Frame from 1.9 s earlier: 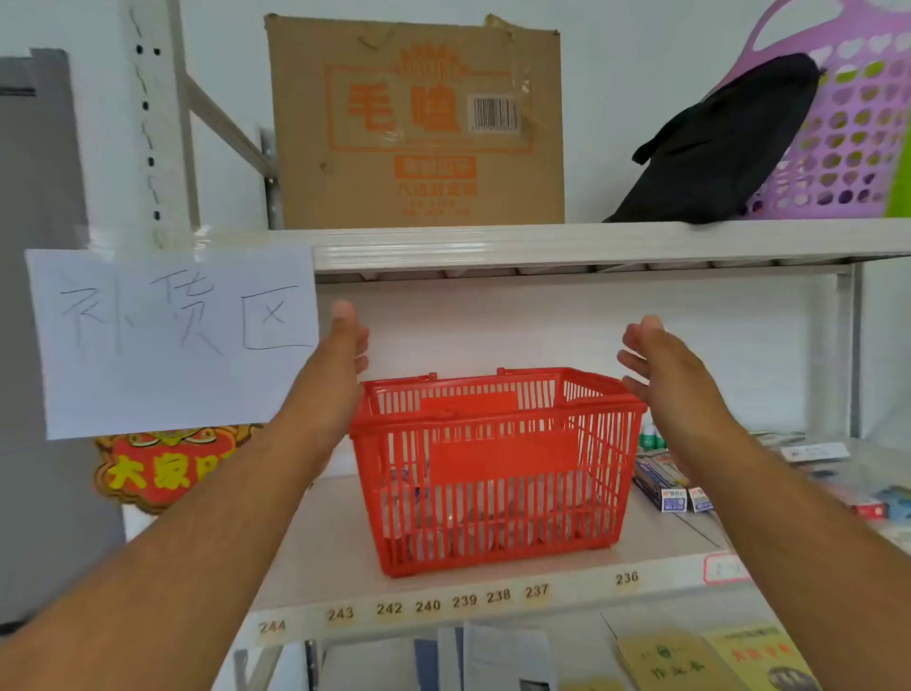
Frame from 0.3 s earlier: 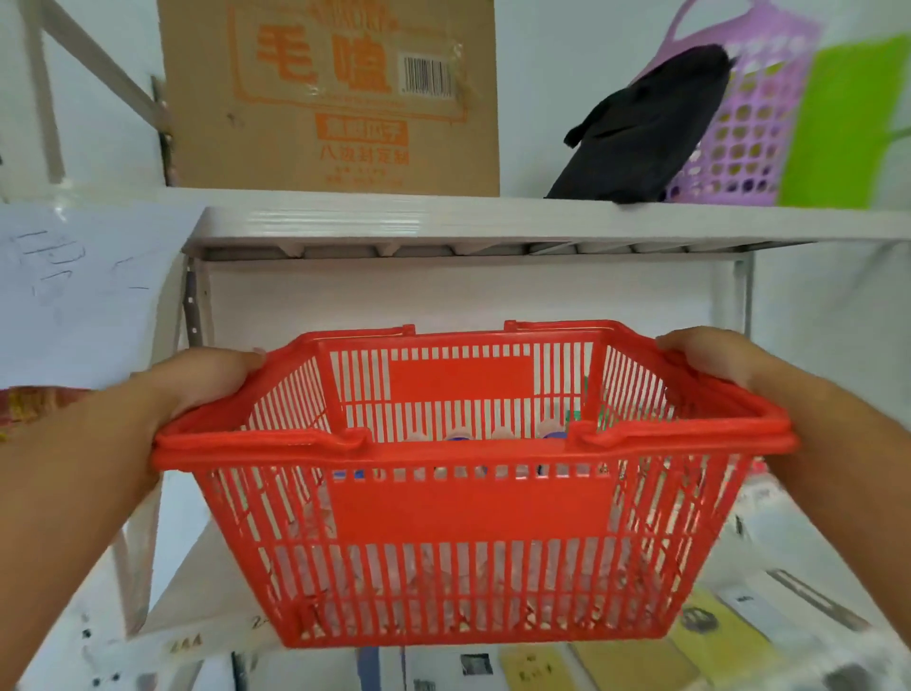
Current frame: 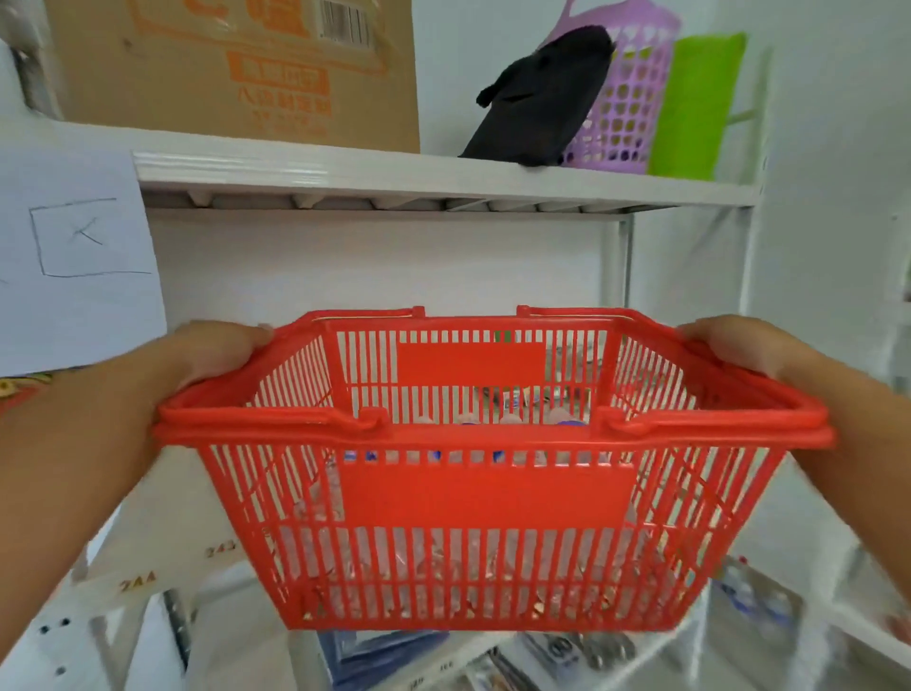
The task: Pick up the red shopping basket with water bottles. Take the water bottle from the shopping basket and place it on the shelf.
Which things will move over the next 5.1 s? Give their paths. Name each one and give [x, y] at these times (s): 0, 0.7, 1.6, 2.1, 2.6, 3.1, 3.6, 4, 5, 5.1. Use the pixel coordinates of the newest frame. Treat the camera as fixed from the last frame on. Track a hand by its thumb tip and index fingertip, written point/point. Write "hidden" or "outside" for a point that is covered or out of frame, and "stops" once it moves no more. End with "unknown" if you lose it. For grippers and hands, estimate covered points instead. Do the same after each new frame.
red shopping basket: [533, 477] outside outside outside hidden hidden hidden hidden hidden hidden

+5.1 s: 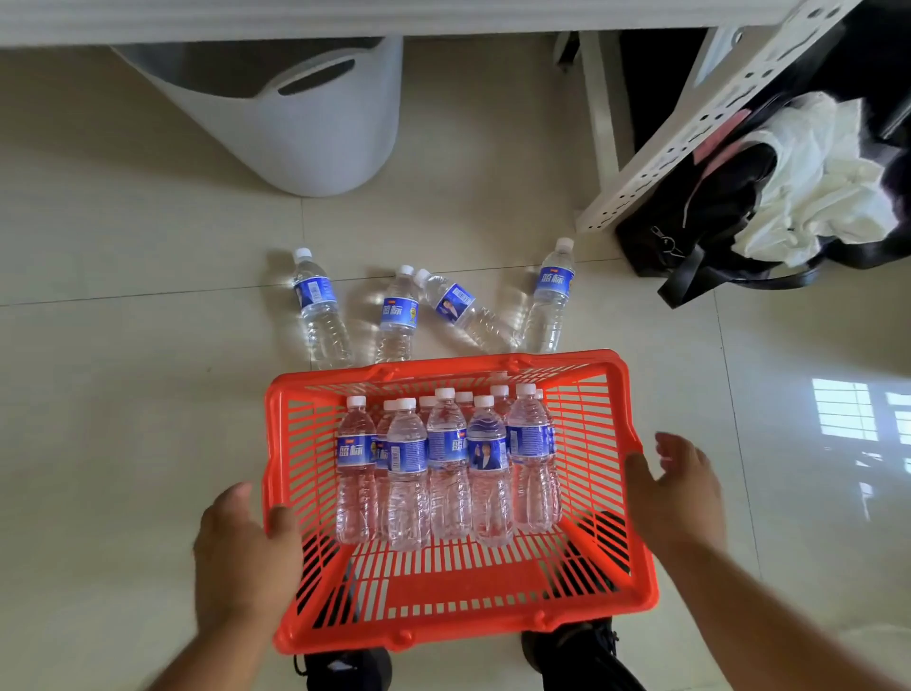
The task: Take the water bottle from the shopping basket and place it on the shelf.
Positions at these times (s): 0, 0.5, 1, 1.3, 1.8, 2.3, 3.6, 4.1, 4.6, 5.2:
clear water bottle with blue label: [532, 459] [532, 464] [519, 468] [527, 365] outside hidden hidden hidden hidden hidden
left hand: [280, 501]/[265, 488] [482, 465]/[468, 459] [598, 493]/[522, 465] unknown
right hand: [633, 452]/[644, 444] [510, 461]/[522, 461] [553, 487]/[563, 475] unknown

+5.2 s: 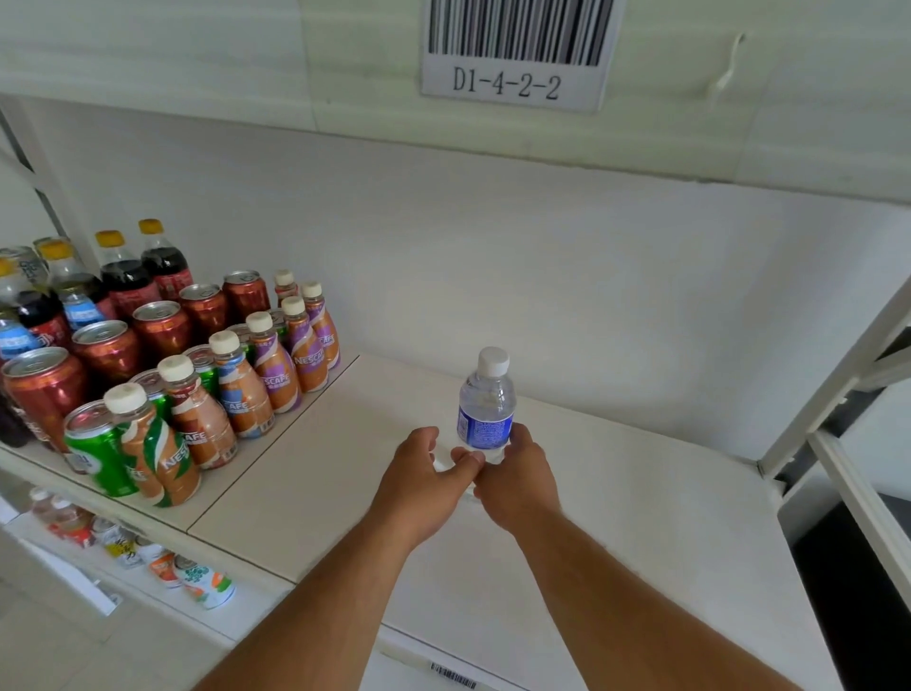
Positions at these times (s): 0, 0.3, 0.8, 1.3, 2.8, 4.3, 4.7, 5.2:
clear water bottle with blue label: [484, 425] [492, 405] [497, 375] [504, 357] stops
left hand: [476, 446]/[436, 419] [484, 426]/[446, 405] [490, 392]/[452, 381] [500, 386]/[464, 372] outside outside outside outside
right hand: [457, 452]/[489, 431] [471, 431]/[499, 409] [481, 396]/[505, 384] [486, 378]/[512, 369] outside outside outside outside

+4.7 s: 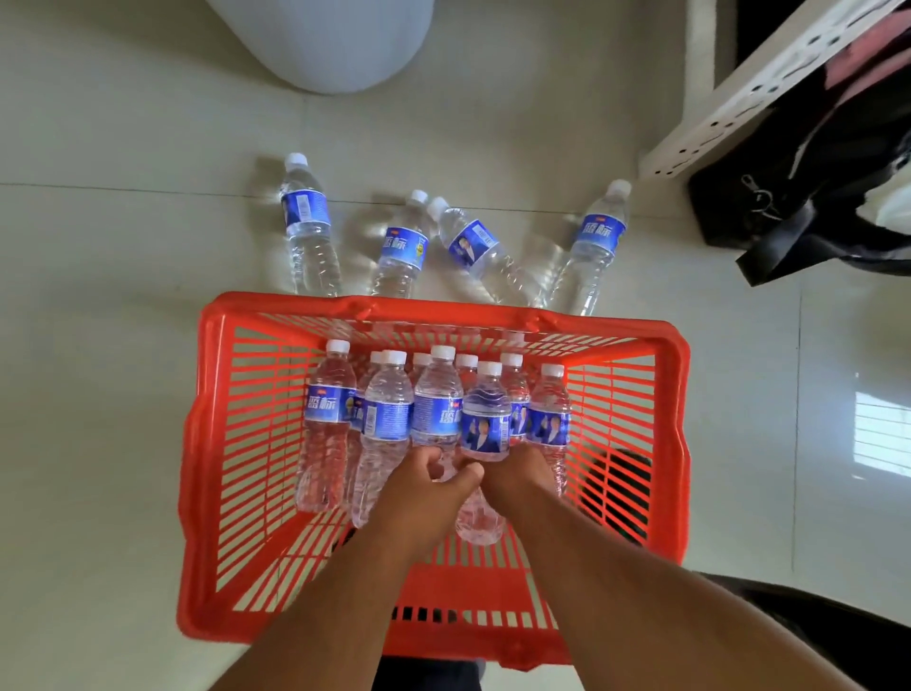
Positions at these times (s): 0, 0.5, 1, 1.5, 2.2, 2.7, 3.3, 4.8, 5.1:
clear water bottle with blue label: [484, 452] [599, 546] hidden hidden hidden hidden hidden hidden hidden
left hand: [478, 457]/[441, 441] [628, 672]/[456, 525] unknown
right hand: [462, 456]/[484, 471] [538, 547]/[560, 559] unknown

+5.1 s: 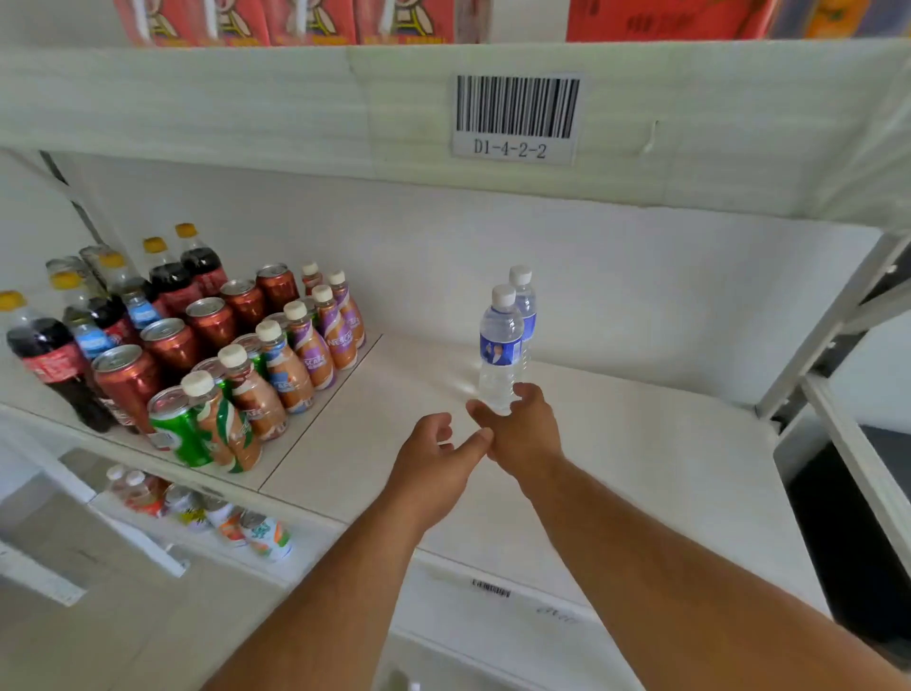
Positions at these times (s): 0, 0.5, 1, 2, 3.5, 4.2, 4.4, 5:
clear water bottle with blue label: hidden outside outside outside outside [518, 580] [534, 508] [491, 425]
left hand: [485, 422]/[450, 407] outside outside outside outside [508, 651]/[448, 558] [526, 549]/[470, 498] [492, 447]/[454, 429]
right hand: [469, 398]/[513, 384] outside outside outside outside [471, 615]/[514, 581] [497, 531]/[528, 509] [463, 443]/[491, 434]

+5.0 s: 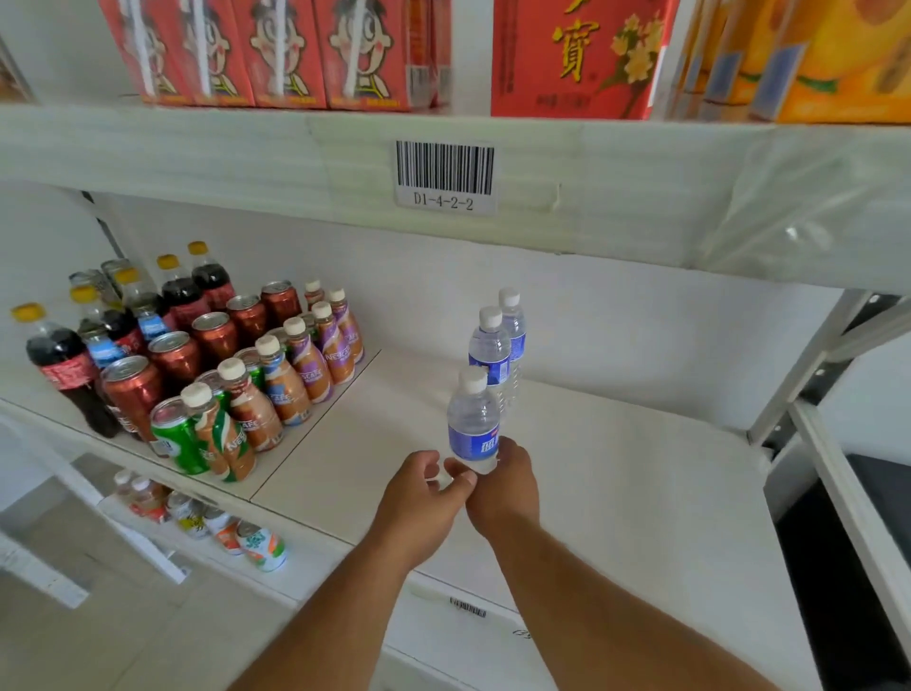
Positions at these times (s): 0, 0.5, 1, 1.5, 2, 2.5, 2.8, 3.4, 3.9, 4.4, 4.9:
clear water bottle with blue label: [474, 442] [473, 432] [473, 399] [474, 396] [474, 396] [474, 396] [474, 396] [474, 396] hidden hidden hidden
left hand: [471, 464]/[438, 444] [469, 456]/[444, 443] [463, 426]/[439, 417] [451, 447]/[426, 435] [385, 648]/[365, 599] outside outside outside outside outside outside
right hand: [446, 458]/[475, 451] [451, 452]/[484, 440] [448, 418]/[481, 411] [455, 431]/[484, 424] [399, 624]/[459, 587] outside outside outside outside outside outside

